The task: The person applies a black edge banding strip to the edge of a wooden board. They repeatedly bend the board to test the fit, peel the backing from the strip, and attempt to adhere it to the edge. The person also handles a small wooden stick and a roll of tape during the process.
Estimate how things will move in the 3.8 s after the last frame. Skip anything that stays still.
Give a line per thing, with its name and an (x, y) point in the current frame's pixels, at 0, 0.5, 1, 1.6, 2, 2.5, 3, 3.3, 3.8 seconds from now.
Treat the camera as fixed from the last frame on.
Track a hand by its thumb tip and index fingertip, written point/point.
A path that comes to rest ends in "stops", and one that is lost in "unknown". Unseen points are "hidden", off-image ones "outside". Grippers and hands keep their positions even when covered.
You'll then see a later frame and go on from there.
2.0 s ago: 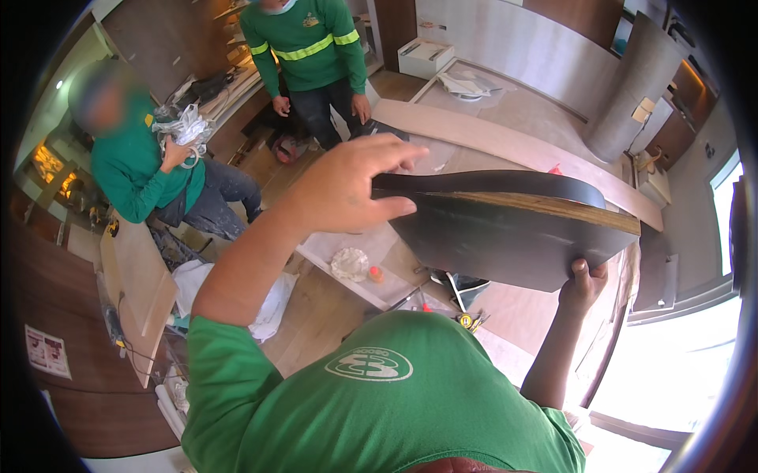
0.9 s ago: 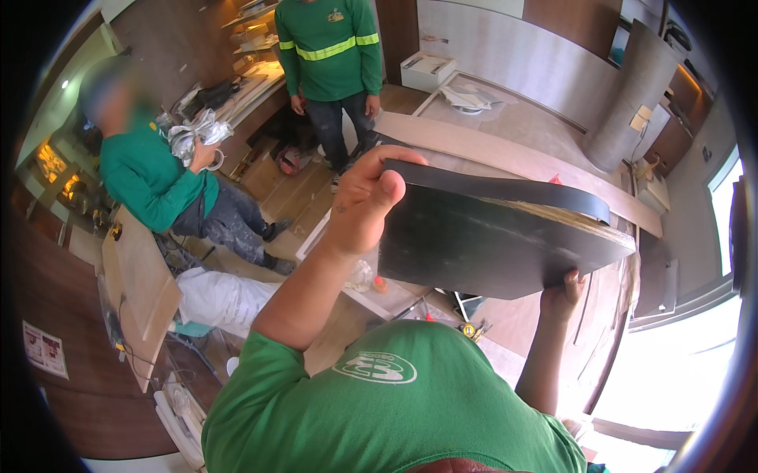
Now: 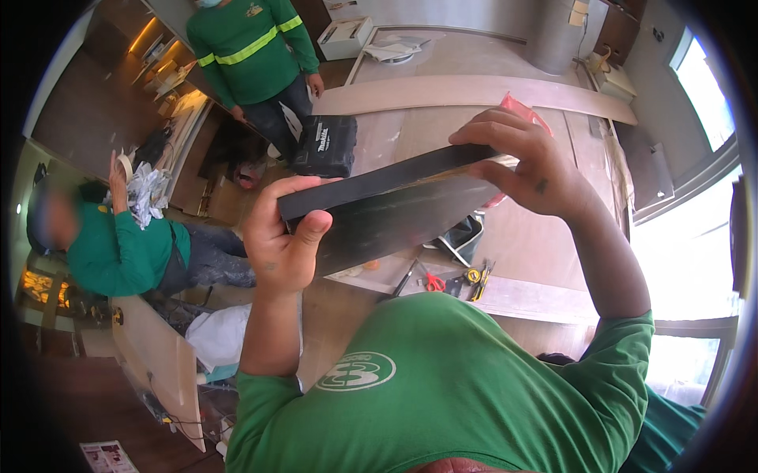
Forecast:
black laminated plywood board: (397, 215) (400, 220) (396, 229) (399, 236) (402, 236) (391, 236) (382, 241) (380, 241) (395, 233)
black edge banding strip: (397, 176) (398, 192) (401, 202) (406, 209) (408, 211) (396, 216) (382, 220) (381, 217) (404, 201)
left hand: (329, 215)/(312, 182) (328, 231)/(308, 198) (320, 246)/(296, 209) (299, 259)/(281, 208) (300, 260)/(280, 209) (308, 266)/(286, 218) (312, 263)/(289, 219) (303, 260)/(284, 215) (262, 258)/(252, 215)
right hand: (478, 180)/(460, 137) (500, 182)/(481, 159) (509, 196)/(495, 171) (498, 205)/(488, 186) (497, 208)/(489, 190) (493, 210)/(483, 189) (488, 207)/(478, 190) (485, 211)/(473, 187) (509, 189)/(500, 168)

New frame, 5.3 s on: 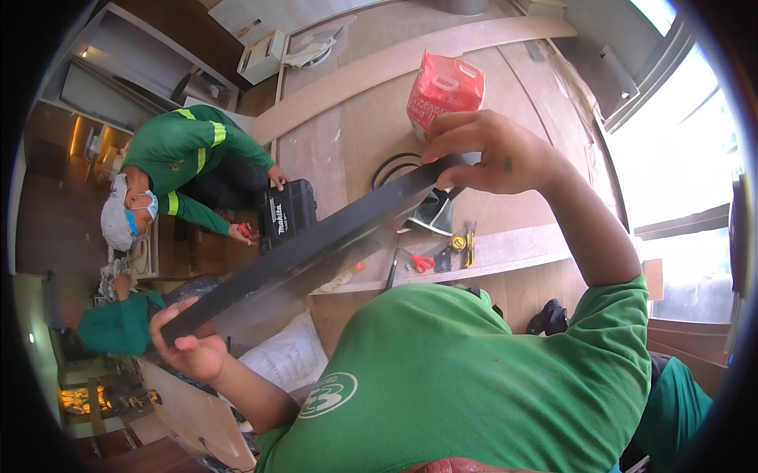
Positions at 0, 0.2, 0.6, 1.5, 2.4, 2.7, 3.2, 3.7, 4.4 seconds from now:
black laminated plywood board: (322, 263) (319, 266) (316, 266) (317, 245) (360, 236) (354, 252) (356, 250) (358, 247) (364, 248)
black edge banding strip: (332, 231) (328, 236) (328, 239) (369, 178) (404, 209) (411, 219) (415, 221) (413, 215) (422, 217)
left hand: (180, 348)/(166, 304) (175, 357)/(158, 310) (173, 365)/(154, 318) (145, 324)/(152, 289) (335, 235)/(344, 211) (371, 237)/(374, 222) (379, 232)/(367, 224) (378, 228)/(369, 221) (386, 233)/(382, 223)
right hand: (450, 183)/(434, 162) (445, 189)/(430, 168) (448, 191)/(431, 173) (380, 231)/(368, 182) (413, 236)/(415, 215) (418, 247)/(417, 222) (411, 247)/(409, 228) (413, 246)/(409, 222) (417, 246)/(415, 224)

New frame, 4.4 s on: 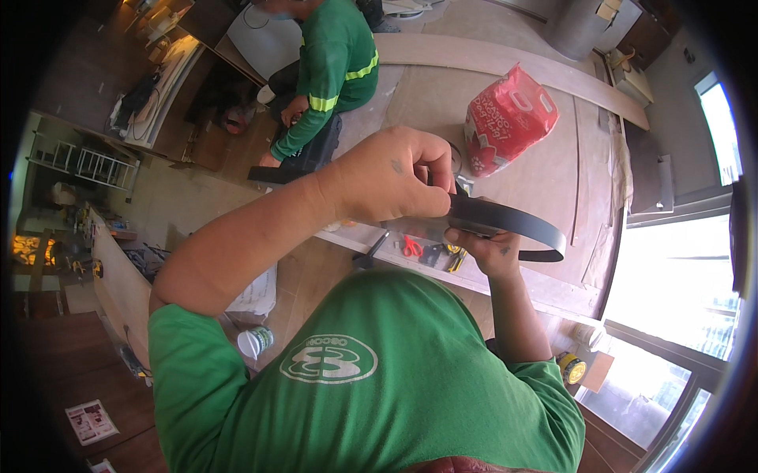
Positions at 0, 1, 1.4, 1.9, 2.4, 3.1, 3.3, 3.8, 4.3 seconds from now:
black laminated plywood board: (400, 210) (401, 214) (406, 213) (409, 213) (411, 209) (401, 177) (409, 176) (412, 187) (406, 186)
black edge banding strip: (471, 210) (474, 219) (481, 159) (491, 139) (492, 139) (499, 156) (503, 163) (477, 165) (466, 179)
left hand: (440, 209)/(439, 197) (444, 220)/(440, 201) (434, 167)/(445, 134) (457, 145)/(470, 122) (454, 143)/(467, 123) (469, 174)/(483, 129) (469, 189)/(482, 136) (403, 184)/(397, 131) (325, 162)/(306, 128)
right hand: (446, 233)/(454, 212) (443, 240)/(451, 217) (444, 207)/(451, 187) (432, 194)/(439, 175) (432, 189)/(440, 173) (443, 189)/(450, 170) (455, 192)/(460, 168) (443, 198)/(453, 180) (441, 209)/(452, 182)

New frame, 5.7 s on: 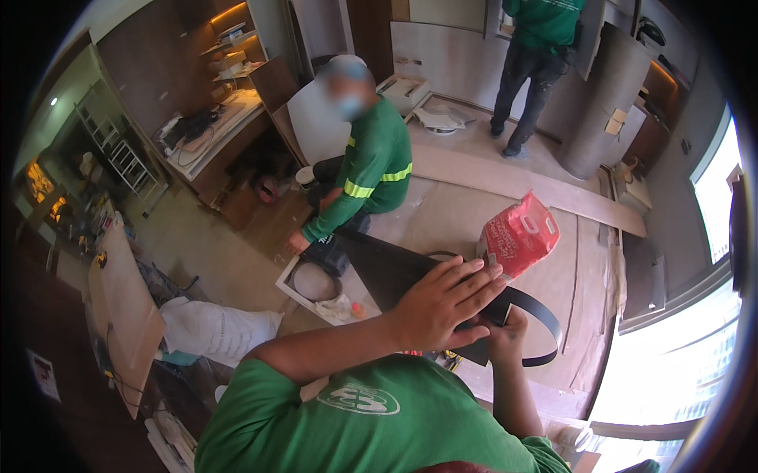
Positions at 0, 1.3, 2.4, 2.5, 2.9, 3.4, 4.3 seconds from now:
black laminated plywood board: (409, 284) (409, 259) (470, 291) (477, 291) (534, 315) (551, 275) (562, 300)
black edge banding strip: (503, 294) (465, 227) (539, 202) (541, 200) (628, 261) (676, 222) (657, 204)
left hand: (486, 332)/(501, 279) (362, 261)/(378, 213) (453, 237)/(448, 219) (458, 239)/(452, 220) (532, 252)/(524, 220) (672, 226)/(648, 206) (546, 307)/(553, 244)
right hand: (474, 317)/(481, 299) (424, 267)/(444, 257) (471, 402)/(470, 406) (480, 400)/(478, 406) (551, 357)/(556, 336) (592, 310)/(579, 293) (603, 325)/(589, 318)

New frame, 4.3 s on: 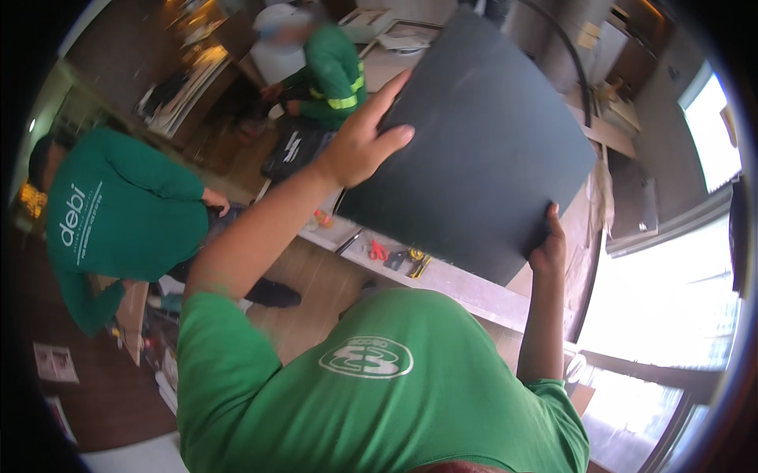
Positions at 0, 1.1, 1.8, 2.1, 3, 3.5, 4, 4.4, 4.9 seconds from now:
black laminated plywood board: (474, 154) (513, 250) (395, 257) (409, 272) (432, 268) (428, 271) (425, 272) (427, 278) (429, 267)
black edge banding strip: (566, 41) (543, 159) (471, 235) (485, 247) (491, 251) (486, 252) (483, 253) (484, 257) (481, 244)
left hand: (411, 131)/(407, 72) (459, 267)/(466, 179) (472, 253)/(459, 231) (466, 269)/(456, 248) (464, 269)/(465, 239) (455, 272)/(455, 253) (457, 274)/(459, 248) (456, 277)/(457, 254) (464, 269)/(453, 235)
right hand: (556, 204)/(540, 199) (555, 269)/(545, 238) (498, 264)/(522, 232) (473, 271)/(472, 249) (474, 279)/(480, 255) (471, 280)/(481, 254) (468, 279)/(476, 257) (468, 283)/(477, 261) (472, 272)/(480, 252)

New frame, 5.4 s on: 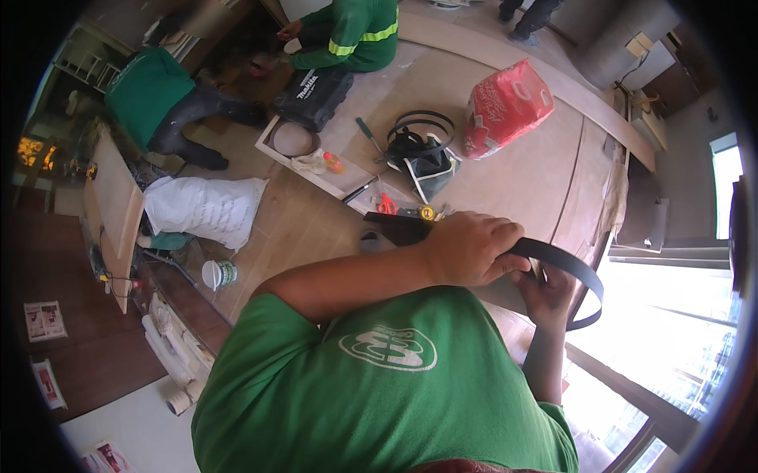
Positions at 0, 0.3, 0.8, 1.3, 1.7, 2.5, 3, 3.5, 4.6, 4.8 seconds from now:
black laminated plywood board: (462, 254) (475, 250) (503, 244) (502, 247) (498, 248) (489, 245) (481, 238) (469, 236) (464, 317) (457, 312)
black edge banding strip: (533, 248) (538, 245) (561, 222) (567, 219) (564, 224) (558, 223) (549, 220) (559, 238) (495, 364) (487, 361)
left hand: (525, 270)/(514, 236) (526, 261)/(524, 224) (537, 227)/(549, 197) (528, 222)/(530, 191) (535, 234)/(550, 228) (537, 230)/(539, 227) (534, 238)/(541, 230) (529, 257)/(525, 253) (412, 171)/(401, 170) (417, 176)/(411, 172)
right hand: (513, 272)/(525, 249) (512, 270)/(525, 244) (523, 248)/(533, 220) (518, 243)/(528, 232) (514, 236)/(520, 222) (514, 238)/(516, 225) (507, 239)/(510, 220) (518, 253)/(521, 236) (481, 359)/(490, 353) (468, 353)/(479, 351)

